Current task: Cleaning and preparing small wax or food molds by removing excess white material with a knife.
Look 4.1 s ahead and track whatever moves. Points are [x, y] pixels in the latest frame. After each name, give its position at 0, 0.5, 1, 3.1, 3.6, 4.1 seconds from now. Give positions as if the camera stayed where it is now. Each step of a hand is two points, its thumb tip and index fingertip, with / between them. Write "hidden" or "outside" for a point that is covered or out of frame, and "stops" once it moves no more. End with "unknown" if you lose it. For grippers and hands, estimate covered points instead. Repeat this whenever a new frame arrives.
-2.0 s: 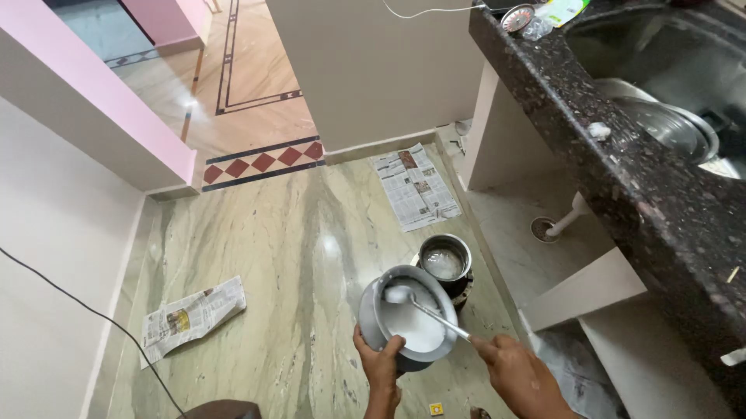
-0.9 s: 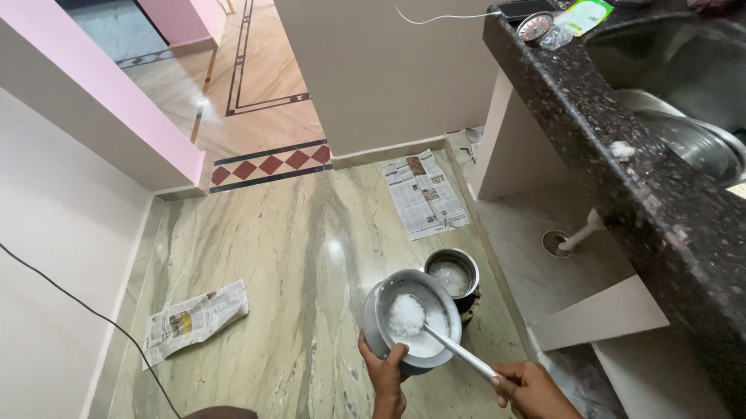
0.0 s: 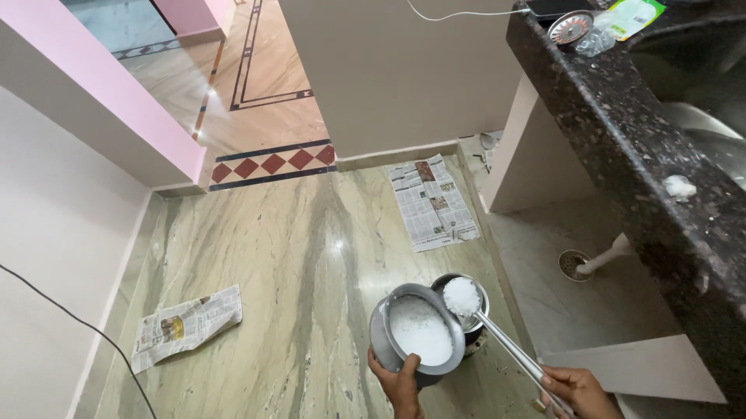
aluminium pot of white wax flakes: [417, 334] [393, 365] [390, 371] outside outside outside
long steel serving spoon: [501, 338] [490, 321] [506, 340] outside stops
left hand: [414, 357]/[373, 345] [388, 390]/[348, 384] [383, 395]/[344, 383] outside outside unknown
right hand: [542, 377]/[534, 371] [511, 352]/[512, 341] [529, 366]/[519, 363] outside unknown

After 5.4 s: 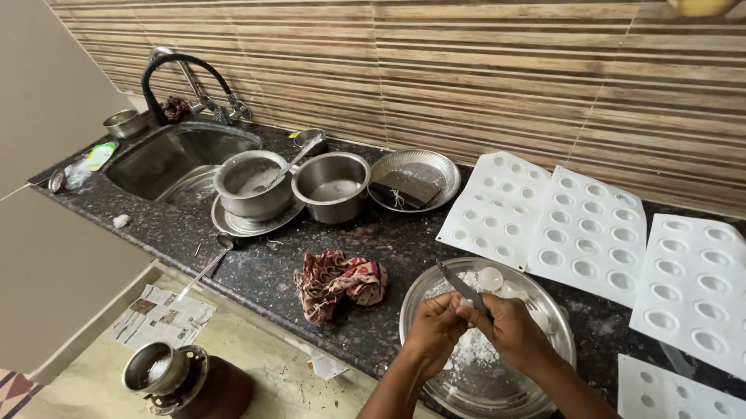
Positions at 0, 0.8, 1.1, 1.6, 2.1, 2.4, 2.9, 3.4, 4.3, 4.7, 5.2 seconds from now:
small knife with blue-black handle: [470, 294] [489, 304] [471, 289] [469, 285] [474, 296] [468, 305] [472, 280] [466, 280] [471, 284] [479, 279] [472, 288]
small white wax piece: [462, 304] [456, 293] [461, 295] [464, 292] [466, 302] [465, 307] [454, 297] [460, 285] [457, 281] [471, 285] [471, 289]
left hand: [460, 294]/[473, 304] [448, 291]/[461, 280] [453, 291]/[464, 289] [464, 288]/[470, 292] [464, 300]/[463, 300] [462, 307]/[469, 299] [448, 289]/[458, 286] [454, 283]/[459, 286] [448, 274]/[461, 263] [464, 283]/[475, 278] [468, 293]/[472, 293]
right hand: [461, 311]/[475, 323] [476, 306]/[489, 314] [463, 310]/[486, 321] [464, 304]/[475, 320] [465, 311]/[479, 328] [465, 319]/[483, 336] [483, 296]/[479, 309] [453, 296]/[471, 305] [473, 290]/[498, 302] [463, 295]/[492, 305] [465, 302]/[496, 320]

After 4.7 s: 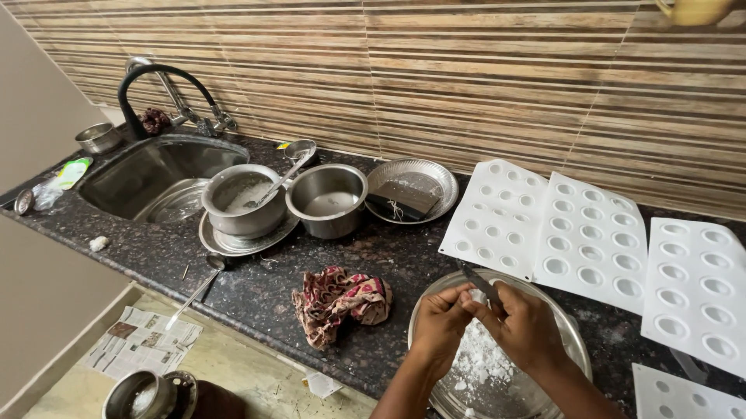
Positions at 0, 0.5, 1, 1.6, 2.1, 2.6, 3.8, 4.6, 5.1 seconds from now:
small knife with blue-black handle: [490, 292] [481, 300] [481, 308] [490, 293] [478, 287] [467, 294] [475, 291] stops
small white wax piece: [477, 296] [476, 299] [469, 301] [472, 296] [470, 297] [461, 298] [473, 299] stops
left hand: [470, 293]/[480, 288] [474, 303]/[478, 304] [467, 299]/[474, 285] [469, 308]/[469, 282] [467, 299]/[471, 289] [462, 298]/[466, 290] [468, 299]/[477, 289] stops
right hand: [469, 306]/[498, 315] [470, 312]/[502, 330] [468, 316]/[496, 329] [472, 310]/[501, 317] [472, 309]/[471, 301] [467, 305]/[478, 329] [467, 311]/[481, 322] [468, 312]/[489, 322] [467, 310]/[492, 326]

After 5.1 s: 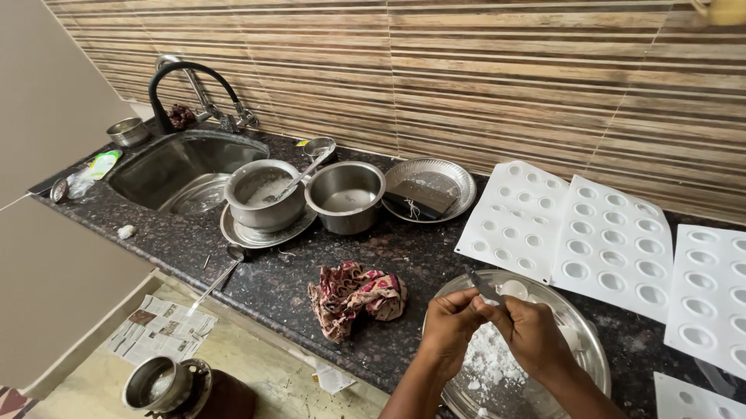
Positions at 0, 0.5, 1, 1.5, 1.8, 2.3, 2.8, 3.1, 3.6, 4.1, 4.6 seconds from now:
small knife with blue-black handle: [492, 296] [505, 314] [496, 292] [498, 300] [508, 308] [502, 294] [497, 303] [507, 308] [519, 312] [508, 300] [497, 294]
small white wax piece: [487, 301] [473, 298] [487, 297] [484, 296] [481, 293] [489, 298] [490, 312] [486, 308] [478, 298] [472, 296] [484, 299]
left hand: [483, 297]/[491, 294] [471, 306]/[477, 286] [481, 291]/[496, 293] [486, 294]/[498, 285] [479, 300]/[481, 285] [488, 296]/[490, 302] [487, 307]/[489, 303] [487, 307]/[499, 298] [480, 307]/[481, 286] [467, 293]/[473, 291] [473, 293]/[489, 293]
right hand: [481, 310]/[506, 327] [493, 323]/[510, 331] [484, 308]/[498, 311] [487, 309]/[509, 316] [499, 309]/[521, 320] [489, 307]/[502, 307] [490, 313]/[507, 317] [495, 311]/[513, 311] [488, 331]/[521, 313] [507, 318]/[511, 306] [486, 310]/[506, 317]

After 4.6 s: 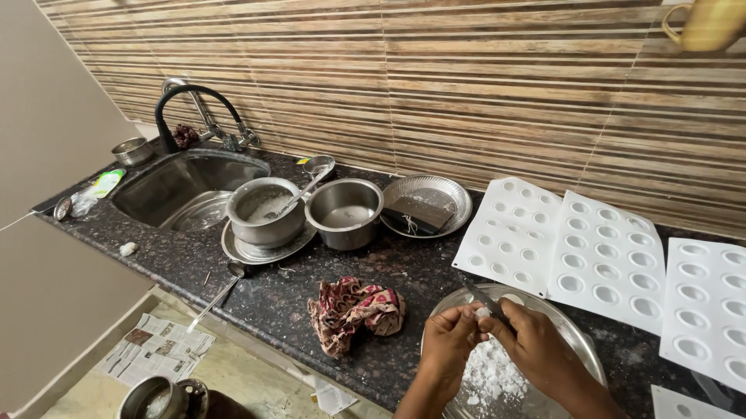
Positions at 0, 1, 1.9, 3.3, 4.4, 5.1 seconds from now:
small knife with blue-black handle: [494, 307] [491, 326] [499, 312] [501, 312] [505, 317] [493, 314]
left hand: [471, 306]/[486, 307] [476, 319]/[479, 329] [483, 307]/[488, 332] [487, 309]/[499, 324] [475, 309]/[487, 316] [480, 311]/[492, 323]
right hand: [484, 324]/[503, 331] [479, 337]/[504, 338] [484, 331]/[504, 330] [490, 330]/[503, 320] [490, 332]/[519, 331] [482, 330]/[504, 341]

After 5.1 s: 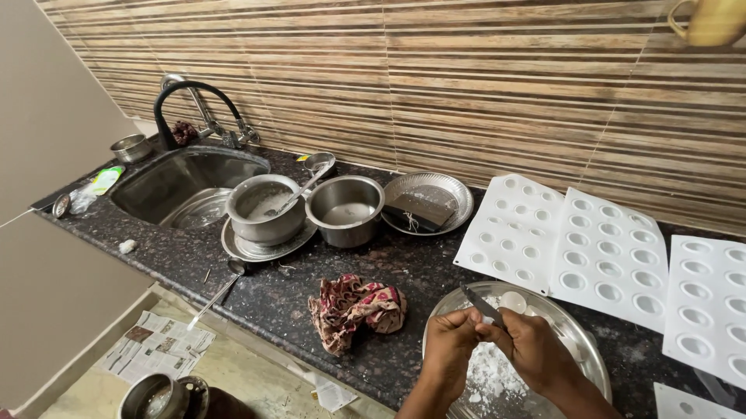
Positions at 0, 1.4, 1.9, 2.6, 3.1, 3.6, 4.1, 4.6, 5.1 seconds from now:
small knife with blue-black handle: [492, 312] [494, 314] [486, 316] [494, 337] [501, 317] [491, 314] [489, 318] [494, 318] [493, 311]
small white wax piece: [485, 320] [487, 322] [484, 325] [474, 324] [473, 317] [483, 320] [482, 323] [468, 314] [483, 317]
left hand: [479, 309]/[491, 321] [485, 317]/[491, 321] [478, 325]/[485, 321] [460, 320]/[473, 316] [465, 310]/[474, 313] [476, 321]/[480, 319] [478, 323]/[479, 320] [460, 306]/[471, 304] [480, 314]/[485, 317]
right hand: [480, 328]/[503, 339] [484, 330]/[486, 328] [485, 328]/[507, 342] [477, 344]/[496, 339] [485, 333]/[516, 332] [479, 329]/[479, 328] [480, 330]/[486, 336] [497, 321]/[508, 331] [485, 327]/[497, 318]

